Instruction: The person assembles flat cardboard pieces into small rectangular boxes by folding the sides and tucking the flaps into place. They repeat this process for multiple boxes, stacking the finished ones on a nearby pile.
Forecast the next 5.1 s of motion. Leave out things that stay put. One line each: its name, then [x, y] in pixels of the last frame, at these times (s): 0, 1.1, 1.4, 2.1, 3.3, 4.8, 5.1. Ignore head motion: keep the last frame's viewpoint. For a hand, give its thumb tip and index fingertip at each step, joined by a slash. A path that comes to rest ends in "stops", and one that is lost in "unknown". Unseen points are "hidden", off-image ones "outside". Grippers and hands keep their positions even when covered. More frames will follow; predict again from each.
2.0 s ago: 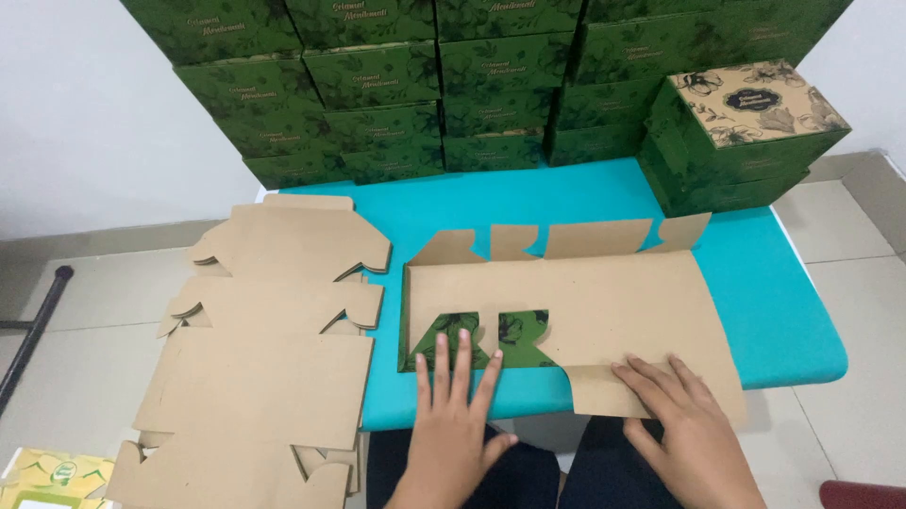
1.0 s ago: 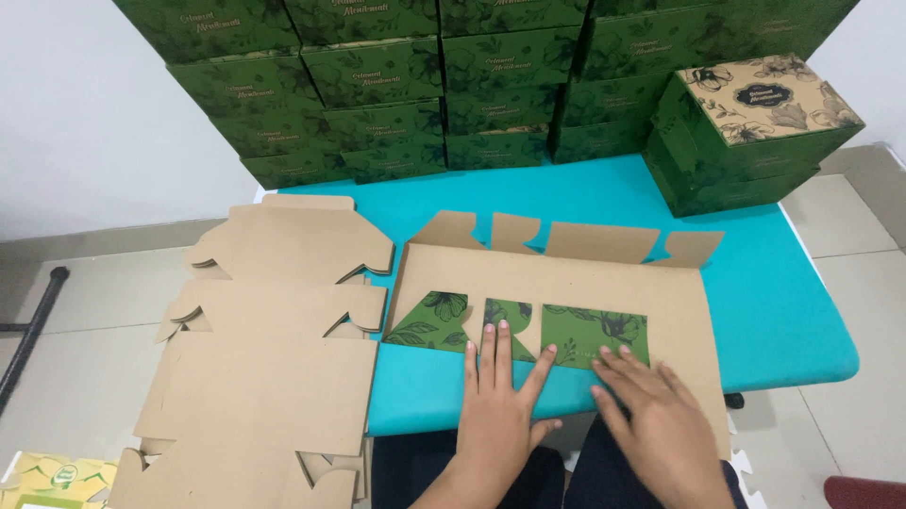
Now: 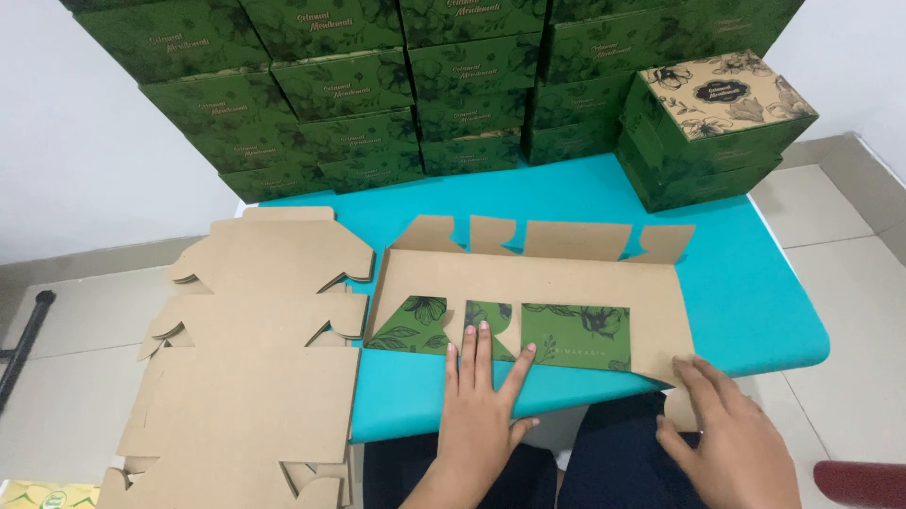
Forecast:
green and brown floral cardboard box: [532, 297] [527, 298] [526, 297] [537, 293] [509, 295] stops
left hand: [539, 425]/[534, 344] [545, 424]/[519, 335] [543, 424]/[516, 336] [595, 279]/[559, 218] [551, 343]/[557, 341] [501, 400]/[501, 375] [465, 375]/[462, 345]
right hand: [661, 424]/[679, 359] [697, 368]/[684, 361] [689, 362]/[680, 343] [692, 372]/[684, 359] [633, 349]/[629, 337] [607, 358]/[583, 338] [610, 355]/[589, 333]

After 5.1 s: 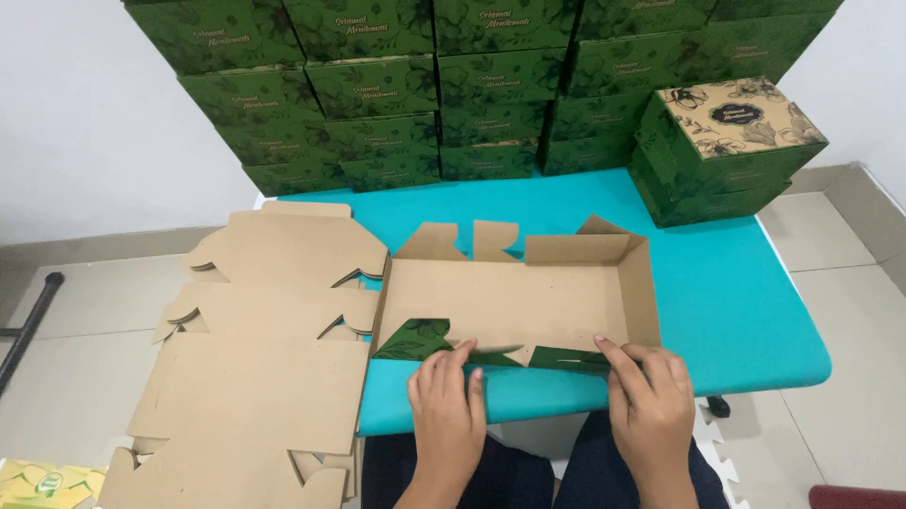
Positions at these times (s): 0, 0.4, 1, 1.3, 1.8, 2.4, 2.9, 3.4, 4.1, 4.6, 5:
green and brown floral cardboard box: [518, 297] [511, 303] [517, 300] [517, 304] [529, 305] [509, 306] [551, 298] [568, 301] [573, 298] [574, 302] [568, 306]
left hand: [477, 373]/[475, 344] [519, 371]/[527, 361] [548, 365]/[561, 359] [528, 375]/[547, 370] [560, 434]/[553, 404] [495, 413]/[521, 379] [538, 424]/[512, 360] [516, 374]/[526, 363] [522, 376]/[539, 339] [520, 372]/[514, 361] [512, 367]/[505, 363]
right hand: [620, 361]/[601, 338] [607, 371]/[583, 353] [588, 377]/[570, 359] [723, 362]/[711, 345] [646, 357]/[646, 321] [578, 369]/[585, 323] [565, 362]/[569, 354] [578, 363]/[580, 355] [564, 362]/[557, 356] [569, 386]/[544, 342] [568, 382]/[533, 348]

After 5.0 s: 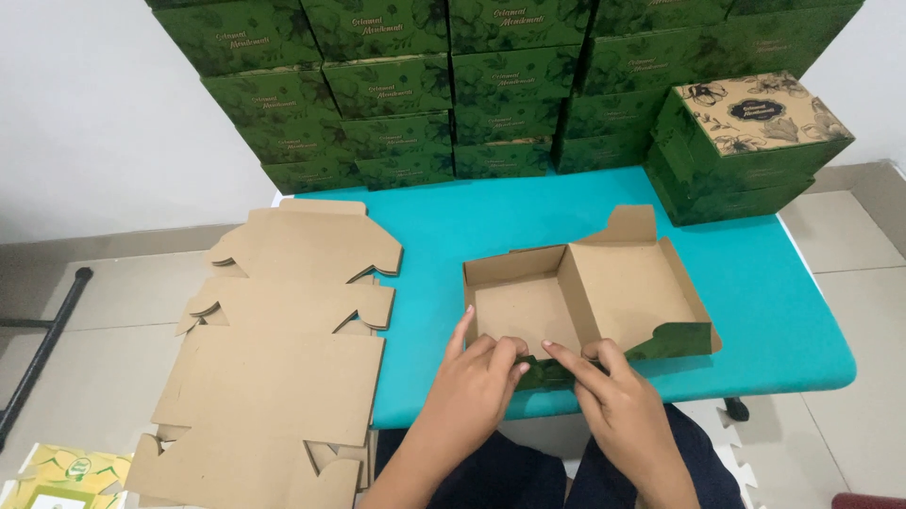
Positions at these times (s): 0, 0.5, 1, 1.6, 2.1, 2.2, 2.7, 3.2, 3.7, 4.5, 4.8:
green and brown floral cardboard box: [580, 303] [578, 303] [582, 299] [557, 301] [539, 211] [538, 211] [549, 211] [555, 226] [543, 226] [546, 229] [548, 236]
left hand: [524, 362]/[517, 358] [509, 359]/[509, 356] [541, 375]/[535, 340] [449, 217]/[465, 207] [462, 177]/[479, 174] [482, 186]/[485, 172] [485, 187]/[491, 176] [486, 193]/[492, 183] [481, 191]/[488, 179] [483, 191]/[489, 181] [491, 194]/[496, 182]
right hand: [580, 379]/[545, 344] [578, 378]/[544, 342] [575, 386]/[548, 346] [594, 344]/[599, 357] [583, 214]/[576, 218] [603, 206]/[601, 213] [682, 150]/[651, 197] [624, 188]/[620, 164] [601, 215]/[594, 178] [617, 227]/[608, 174] [607, 222]/[616, 184]

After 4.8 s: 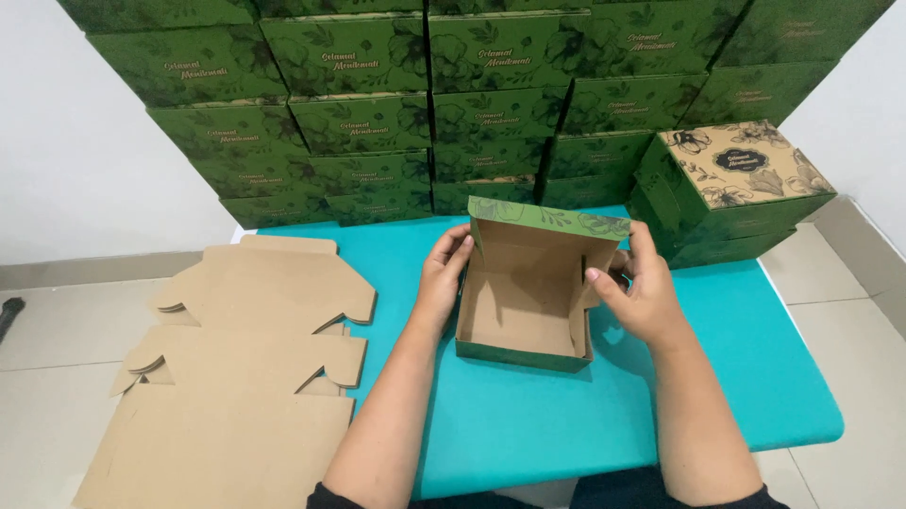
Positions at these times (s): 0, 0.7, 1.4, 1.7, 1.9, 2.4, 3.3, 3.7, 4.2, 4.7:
green and brown floral cardboard box: [534, 286] [536, 289] [553, 295] [572, 292] [574, 293] [563, 280] [555, 276] [557, 277] [557, 278] [549, 279]
left hand: [473, 239]/[478, 226] [476, 240]/[479, 227] [475, 242]/[476, 228] [520, 288]/[512, 234] [531, 309]/[506, 222] [495, 265]/[495, 221] [472, 254]/[482, 217] [475, 254]/[485, 218] [470, 254]/[482, 217] [480, 262]/[486, 212]
right hand: [597, 274]/[605, 234] [604, 284]/[602, 242] [606, 272]/[598, 234] [618, 255]/[615, 230] [622, 255]/[616, 231] [612, 270]/[616, 230] [607, 277]/[607, 233] [610, 272]/[609, 230] [608, 275]/[604, 232] [601, 271]/[601, 229]

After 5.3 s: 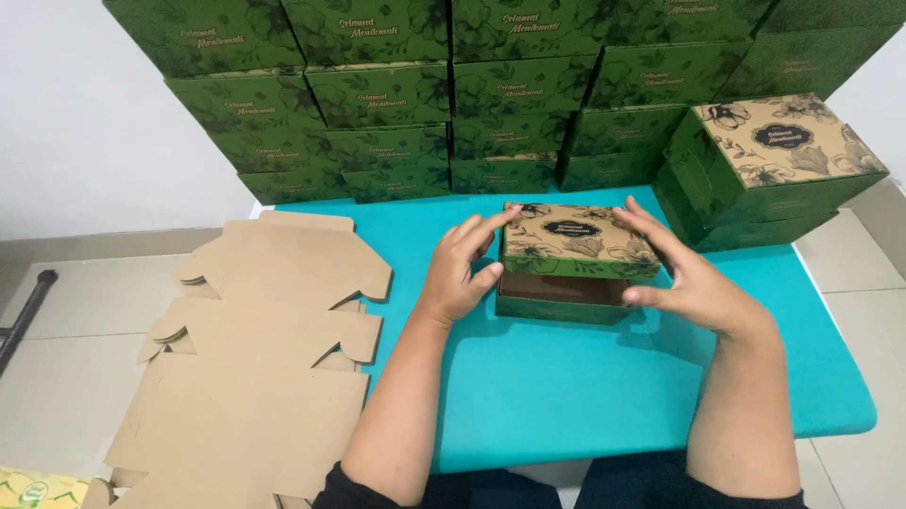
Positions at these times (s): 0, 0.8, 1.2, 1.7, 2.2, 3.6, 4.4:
green and brown floral cardboard box: [572, 260] [566, 261] [564, 261] [564, 259] [573, 254] [851, 103] [851, 103]
green and brown cardboard box blank: [258, 372] [258, 372] [258, 372] [258, 372] [258, 372] [258, 372] [270, 401]
left hand: [501, 264]/[519, 208] [518, 266]/[522, 237] [523, 265]/[521, 219] [526, 278]/[496, 209] [552, 307]/[505, 243] [552, 461]/[558, 393] outside/[156, 457]
right hand: [624, 295]/[613, 211] [621, 272]/[600, 238] [616, 282]/[629, 200] [610, 286]/[622, 204] [616, 304]/[632, 264] [720, 305]/[754, 253] outside

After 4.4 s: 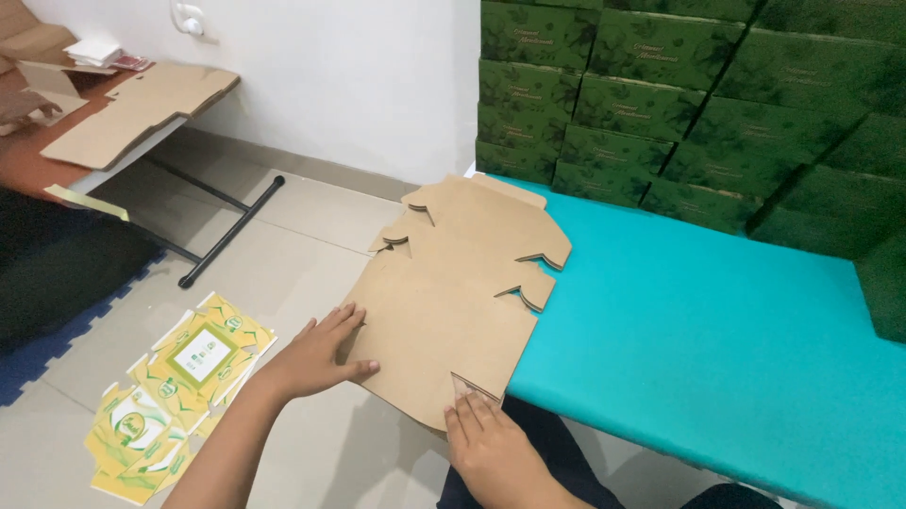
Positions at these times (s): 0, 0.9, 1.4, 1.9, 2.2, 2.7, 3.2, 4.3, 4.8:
green and brown cardboard box blank: [446, 304] [600, 328] [707, 355] [702, 358] [703, 360] [704, 368] [705, 335] [696, 336] [745, 350]
left hand: [376, 364]/[362, 310] [539, 413]/[533, 411] [649, 394]/[676, 370] [630, 459]/[649, 378] [622, 452]/[642, 372] [660, 473]/[686, 437] [698, 469]/[700, 386] [623, 372]/[580, 310] [664, 394]/[641, 371]
right hand: [459, 440]/[448, 409] [718, 460]/[712, 443] [812, 480]/[841, 457] [695, 464]/[728, 420] [641, 470]/[699, 414] [699, 500]/[676, 452] [703, 320]/[691, 299] [725, 422]/[763, 385] [726, 424]/[779, 383]

